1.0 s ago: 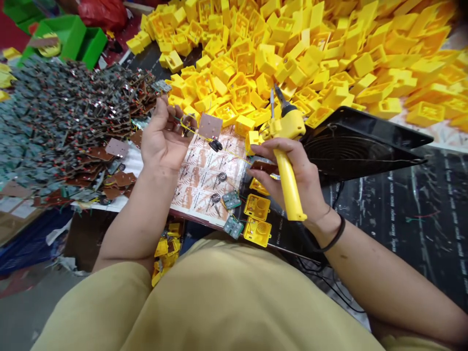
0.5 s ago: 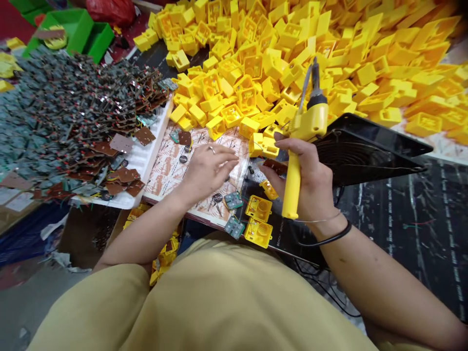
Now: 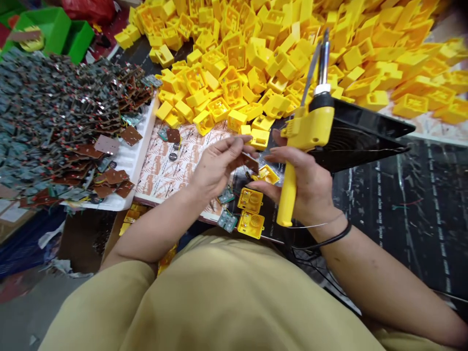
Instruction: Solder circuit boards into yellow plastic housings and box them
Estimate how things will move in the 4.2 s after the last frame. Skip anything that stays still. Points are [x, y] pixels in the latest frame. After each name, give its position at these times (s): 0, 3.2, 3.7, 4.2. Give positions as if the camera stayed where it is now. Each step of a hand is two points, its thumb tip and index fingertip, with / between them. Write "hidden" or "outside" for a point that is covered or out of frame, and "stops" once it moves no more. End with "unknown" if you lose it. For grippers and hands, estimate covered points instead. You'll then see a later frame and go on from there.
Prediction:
yellow soldering iron: [303, 137] [332, 204] [320, 215] [306, 216]
yellow plastic housing: [267, 175] [254, 180] stops
left hand: [246, 139]/[251, 142] [244, 170]/[242, 171] [240, 179]/[239, 183] [240, 181]/[237, 183]
right hand: [252, 182]/[268, 153] [320, 210]/[342, 201] [318, 228]/[333, 219] [305, 231]/[311, 228]

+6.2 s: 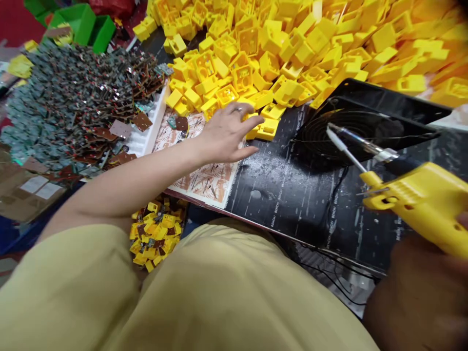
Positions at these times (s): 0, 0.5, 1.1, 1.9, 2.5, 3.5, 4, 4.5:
yellow soldering iron: hidden [357, 184] [286, 171] [316, 169] [267, 163] hidden hidden [319, 208]
yellow plastic housing: [267, 128] [261, 146] stops
yellow plastic housing: [252, 127] [238, 174] [226, 177] [256, 180] stops
yellow plastic housing: [273, 111] [256, 178] [260, 195] [268, 190] [262, 190] [277, 189] stops
small wired circuit board: [181, 123] [181, 123] [181, 123] [188, 117] [197, 109] [223, 154] stops
left hand: [255, 150]/[259, 125] [244, 187]/[253, 162] [228, 191]/[239, 155] [198, 128]/[200, 133] [199, 99]/[193, 100] [209, 170]/[206, 170] [235, 170]/[236, 173] [241, 173]/[240, 175]

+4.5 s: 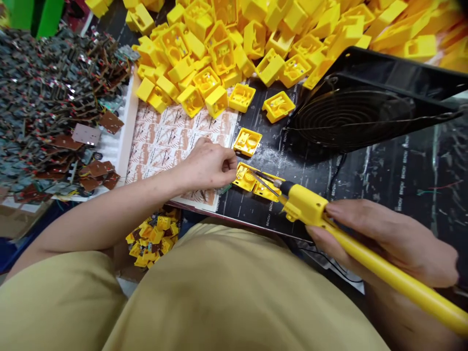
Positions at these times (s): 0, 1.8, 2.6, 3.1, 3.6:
yellow soldering iron: [314, 212] [320, 216] [296, 219] [315, 214] [345, 184]
left hand: [229, 172]/[228, 175] [232, 176]/[231, 178] [230, 181]/[228, 183] [228, 180]/[227, 184] [219, 153]/[219, 155]
right hand: [303, 225]/[316, 219] [321, 229]/[326, 207] [294, 234]/[303, 233] [311, 229]/[323, 232] [315, 223]/[331, 187]

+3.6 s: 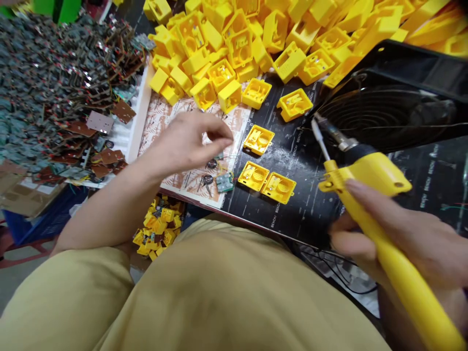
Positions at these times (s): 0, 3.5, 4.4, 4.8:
yellow soldering iron: [366, 190] [325, 206] [342, 203] [338, 203]
left hand: [230, 148]/[230, 150] [241, 158]/[240, 160] stops
right hand: [325, 228]/[349, 192] [326, 219]/[331, 196] [332, 220]/[341, 225] [332, 220]/[349, 220]

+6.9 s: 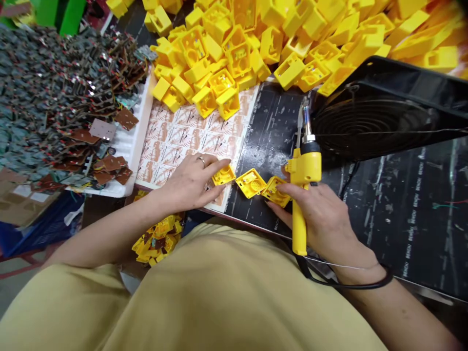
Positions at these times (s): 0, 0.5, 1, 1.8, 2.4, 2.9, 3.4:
yellow soldering iron: [303, 177] [277, 180] [297, 173] stops
yellow plastic housing: [223, 175] [233, 180] stops
yellow plastic housing: [251, 182] [256, 188] [263, 189] stops
bunch of wired circuit boards: hidden hidden hidden [58, 22] [174, 123] stops
small wired circuit board: hidden hidden hidden hidden hidden [157, 39] [221, 138]
left hand: [219, 186]/[224, 162] [226, 186]/[246, 162] [137, 89]/[134, 58] [48, 7]/outside [156, 75]/[144, 49] [134, 37]/[135, 37] unknown
right hand: [274, 201]/[279, 190] [259, 202]/[254, 191] [268, 190]/[271, 179] [273, 186]/[273, 176] [273, 188]/[272, 181] stops

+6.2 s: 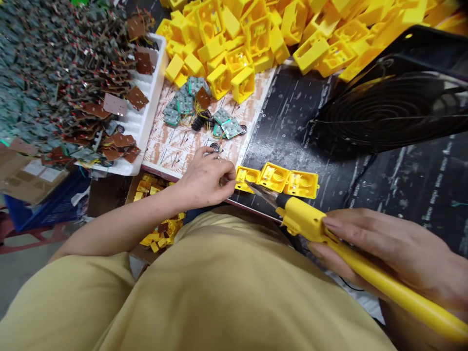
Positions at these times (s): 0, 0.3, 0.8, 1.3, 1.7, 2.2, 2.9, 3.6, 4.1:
yellow soldering iron: hidden [300, 222] [323, 218] [318, 213] [306, 225] [325, 227] [301, 223] [304, 213] [308, 214]
left hand: [231, 181]/[228, 184] [232, 181]/[228, 184] [233, 179]/[227, 184] [229, 174]/[227, 182] [231, 179]/[230, 184] [235, 177]/[228, 180] [236, 177]/[229, 180] [238, 167]/[231, 170] [239, 166]/[229, 170]

